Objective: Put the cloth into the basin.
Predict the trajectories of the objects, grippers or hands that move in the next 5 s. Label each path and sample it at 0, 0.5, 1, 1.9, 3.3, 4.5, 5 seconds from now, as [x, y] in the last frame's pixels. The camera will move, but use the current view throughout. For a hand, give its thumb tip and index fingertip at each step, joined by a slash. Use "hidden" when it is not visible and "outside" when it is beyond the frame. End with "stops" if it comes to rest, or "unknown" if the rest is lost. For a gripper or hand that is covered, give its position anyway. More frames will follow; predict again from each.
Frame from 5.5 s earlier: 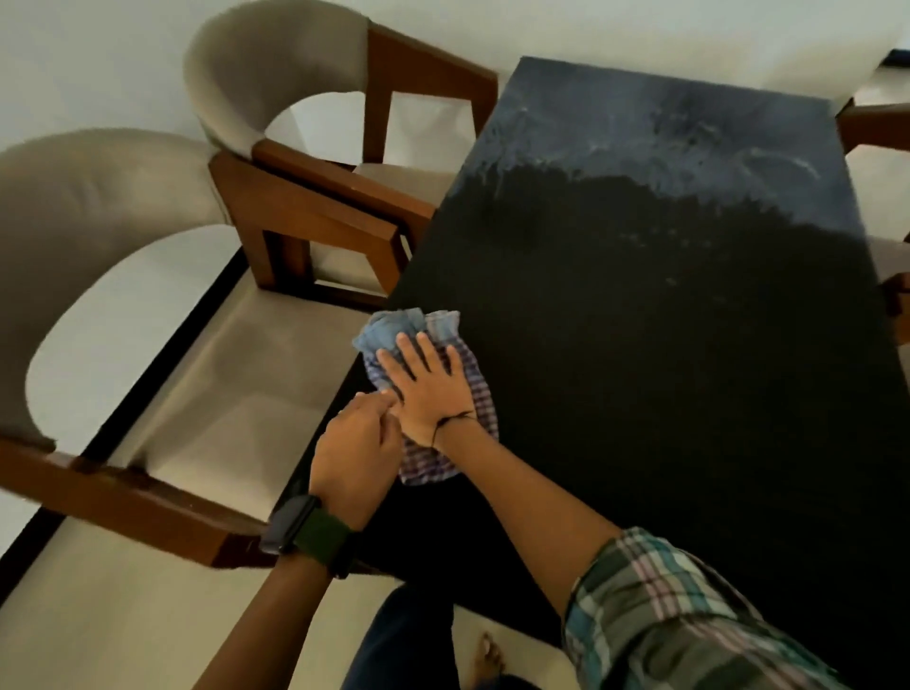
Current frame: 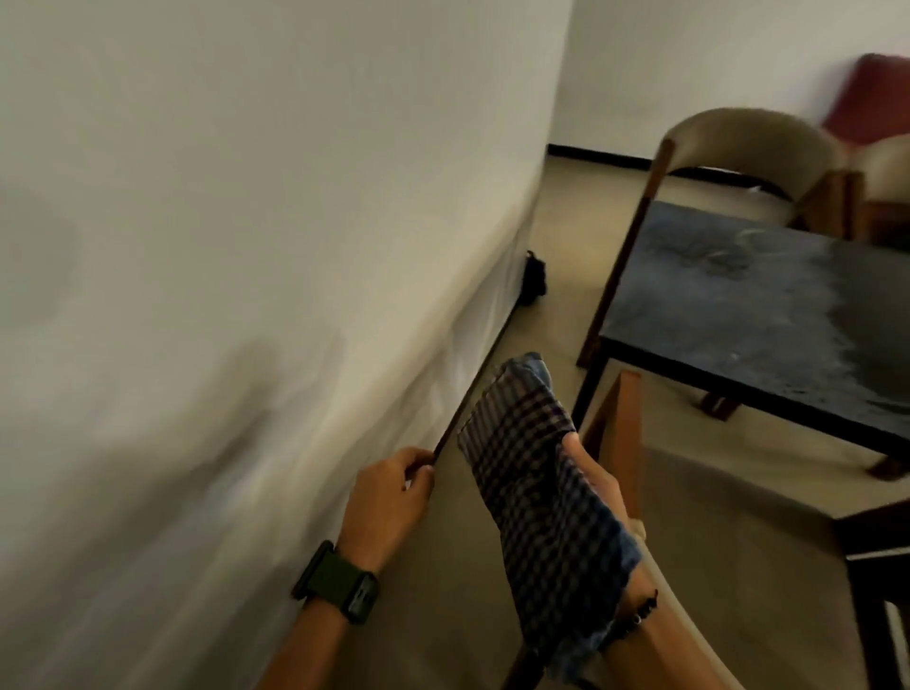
blue and purple checkered cloth: hidden hidden [676, 332] [642, 325] [702, 360] outside [802, 405]
left hand: [430, 450]/[440, 437] [522, 311]/[530, 309] [641, 271]/[648, 279] [694, 307]/[705, 322] [723, 340]/[772, 349] [769, 363]/[838, 373] [773, 365]/[842, 373]

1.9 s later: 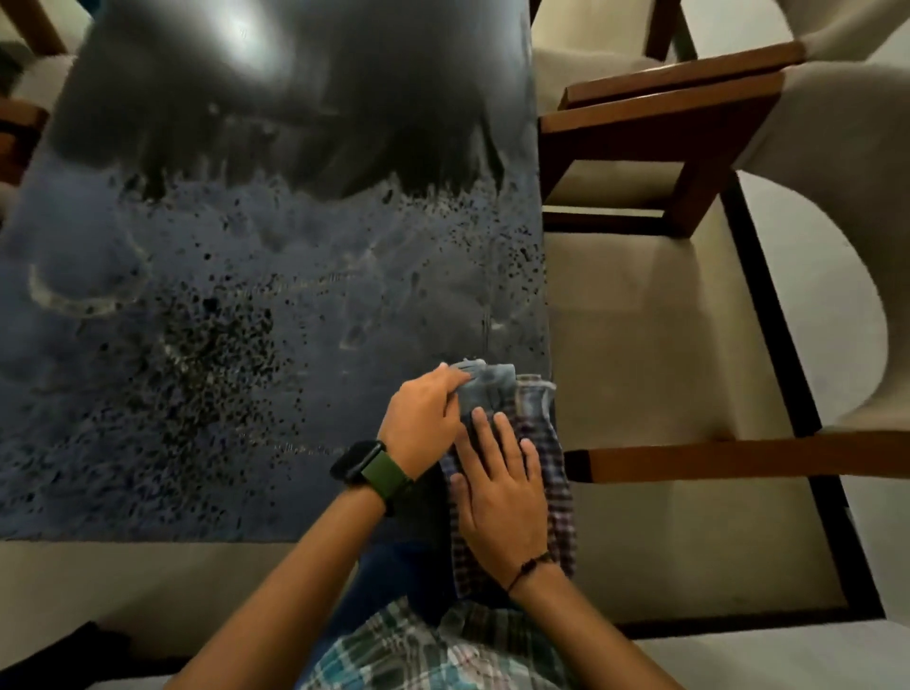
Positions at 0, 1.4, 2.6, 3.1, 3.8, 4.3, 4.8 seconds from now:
blue and purple checkered cloth: [512, 469] [533, 367] [528, 139] [535, 252] [525, 361] [514, 169] [514, 299]
left hand: [451, 390]/[467, 369] [455, 337]/[457, 276] [466, 280]/[464, 208] [469, 276]/[465, 203] [461, 296]/[462, 209] [461, 295]/[462, 210] [464, 287]/[457, 200]
right hand: [460, 458]/[464, 422] [504, 348]/[517, 304] [506, 108]/[520, 92] [510, 234]/[524, 197] [500, 353]/[507, 300] [486, 151]/[494, 116] [470, 286]/[475, 246]

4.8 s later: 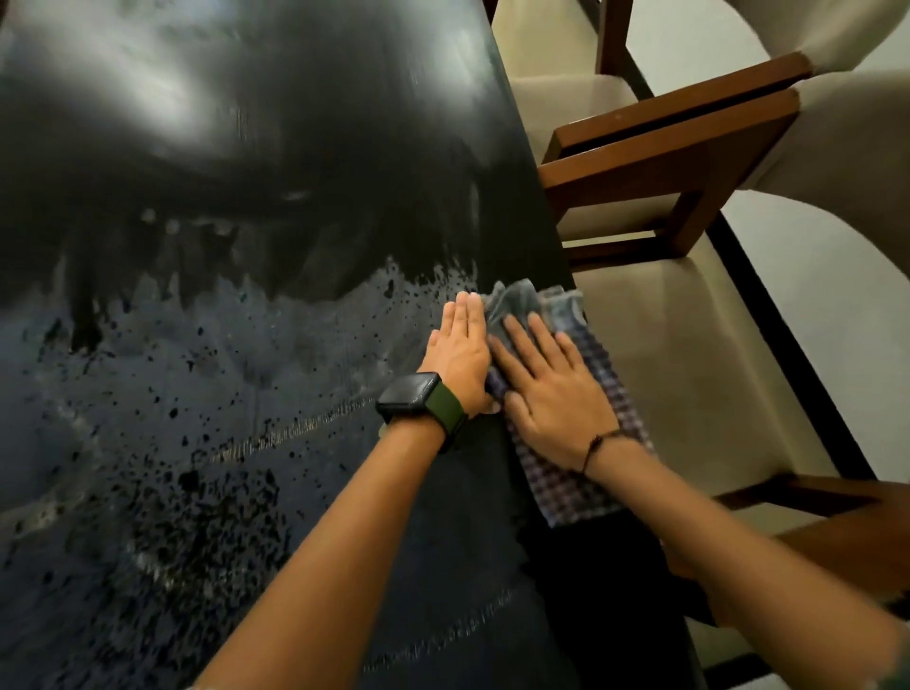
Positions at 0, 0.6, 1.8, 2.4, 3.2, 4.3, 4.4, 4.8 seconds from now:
blue and purple checkered cloth: [562, 401] [499, 309] [510, 610] [437, 333] [406, 270] [373, 368] [387, 483] [402, 513]
left hand: [500, 399]/[471, 292] [494, 403]/[444, 296] [388, 453]/[397, 375] [374, 460]/[349, 355] [380, 463]/[350, 359] [299, 472]/[279, 389] stops
right hand: [506, 393]/[498, 339] [453, 292]/[457, 247] [443, 603]/[445, 512] [390, 326]/[392, 274] [352, 254]/[347, 206] [308, 356]/[307, 298] [316, 477]/[317, 401] [333, 506]/[335, 429]

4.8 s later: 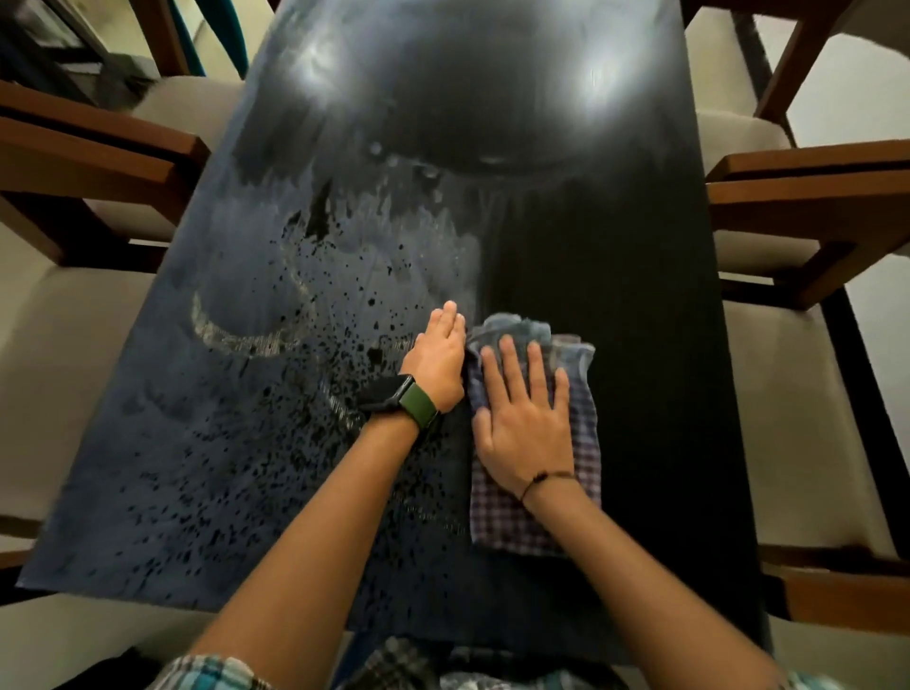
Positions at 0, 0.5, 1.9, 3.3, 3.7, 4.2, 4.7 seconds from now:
blue and purple checkered cloth: [533, 434] [496, 215] [445, 247] [386, 365] [391, 178] [341, 383] [368, 147]
left hand: [456, 372]/[456, 305] [437, 338]/[444, 275] [349, 293]/[361, 255] [276, 249]/[286, 208] [265, 245]/[275, 206] [237, 241]/[246, 203] [228, 252]/[235, 207]
right hand: [479, 410]/[491, 353] [456, 196]/[466, 156] [402, 233]/[414, 188] [334, 385]/[305, 331] [348, 166]/[351, 127] [287, 390]/[271, 330] [325, 128]/[334, 93]

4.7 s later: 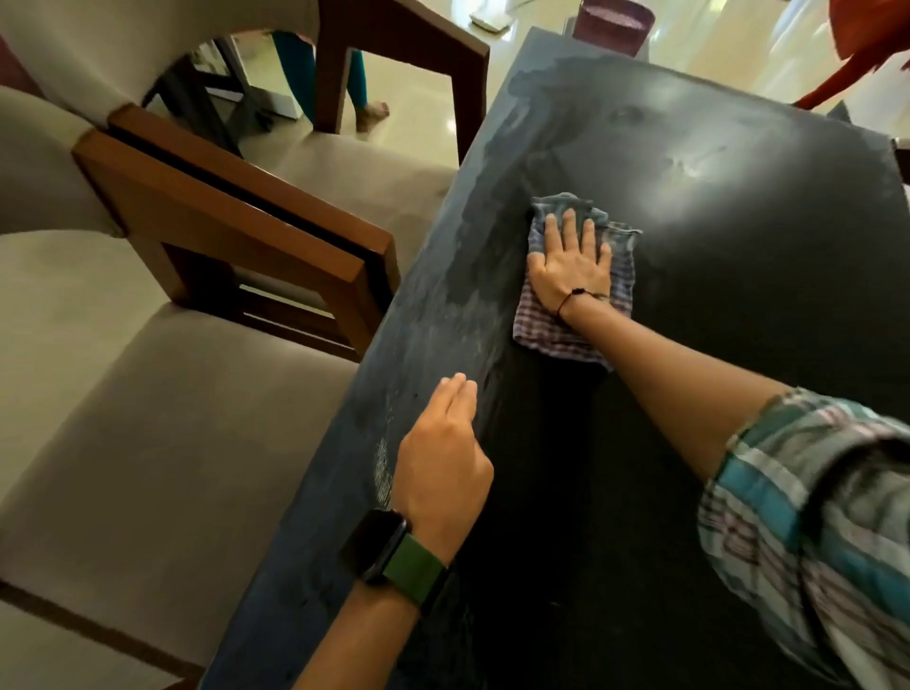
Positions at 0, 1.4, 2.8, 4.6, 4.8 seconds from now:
blue and purple checkered cloth: [574, 282] [433, 578] [385, 422] [436, 661] outside
left hand: [457, 417]/[469, 359] [360, 394]/[366, 329] [276, 523]/[282, 432] outside/[276, 603] outside/[310, 624]
right hand: [535, 255]/[549, 218] [349, 597]/[330, 536] [297, 408]/[321, 397] [365, 651]/[360, 565] [625, 668]/[647, 586]

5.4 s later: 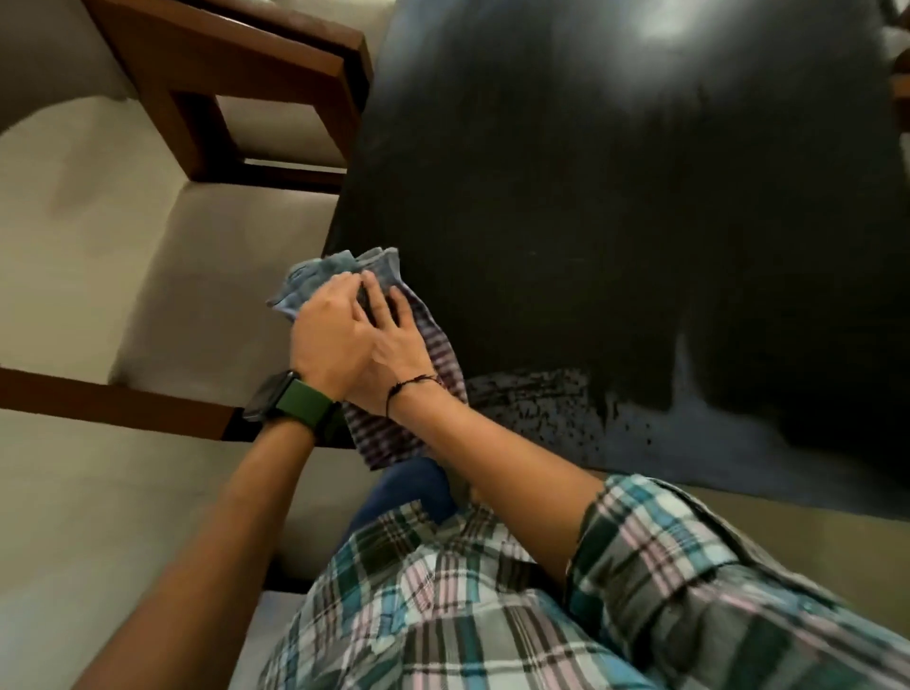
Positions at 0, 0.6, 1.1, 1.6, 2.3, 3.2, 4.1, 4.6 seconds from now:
blue and purple checkered cloth: [377, 353] [745, 381] [382, 332] [409, 412] [339, 392] [399, 393] [540, 311] [456, 384]
left hand: [357, 315]/[365, 282] [461, 339]/[479, 289] [309, 380]/[319, 331] [251, 390]/[251, 330] [226, 398]/[226, 342] [298, 329]/[290, 281] [377, 278]/[395, 232] [443, 279]/[472, 239]
right hand: [333, 358]/[332, 292] [697, 345]/[732, 302] [321, 333]/[318, 278] [380, 447]/[351, 393] [265, 410]/[239, 359] [331, 404]/[313, 352] [498, 296]/[514, 243] [399, 380]/[416, 340]

